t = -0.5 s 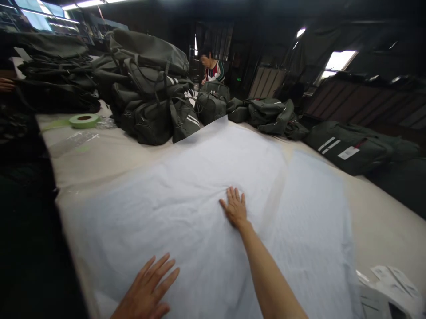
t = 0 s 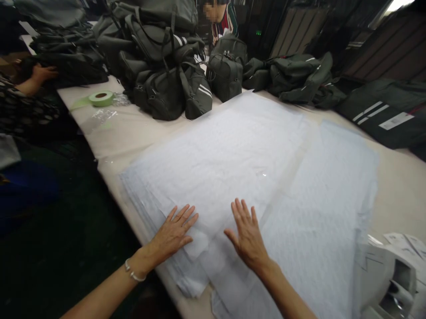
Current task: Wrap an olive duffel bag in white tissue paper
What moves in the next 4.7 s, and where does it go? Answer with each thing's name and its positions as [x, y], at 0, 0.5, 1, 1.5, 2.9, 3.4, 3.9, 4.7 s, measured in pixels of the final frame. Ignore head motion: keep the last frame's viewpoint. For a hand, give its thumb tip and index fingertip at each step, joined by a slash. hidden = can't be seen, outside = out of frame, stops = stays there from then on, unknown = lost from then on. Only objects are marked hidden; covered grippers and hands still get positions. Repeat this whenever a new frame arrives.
white tissue paper sheet: [214, 173] [209, 170] [198, 170] [197, 170] [204, 174] [214, 176] [213, 180] [197, 176]
left hand: [190, 234]/[199, 217] [187, 254]/[199, 229] [189, 224]/[191, 226] [188, 251]/[194, 252] [178, 252]/[196, 251] [182, 266]/[195, 256] [178, 271]/[194, 252] [178, 256]/[188, 253]
right hand: [227, 226]/[233, 203] [204, 271]/[206, 251] [206, 248]/[209, 245] [195, 246]/[212, 239] [413, 318]/outside unknown

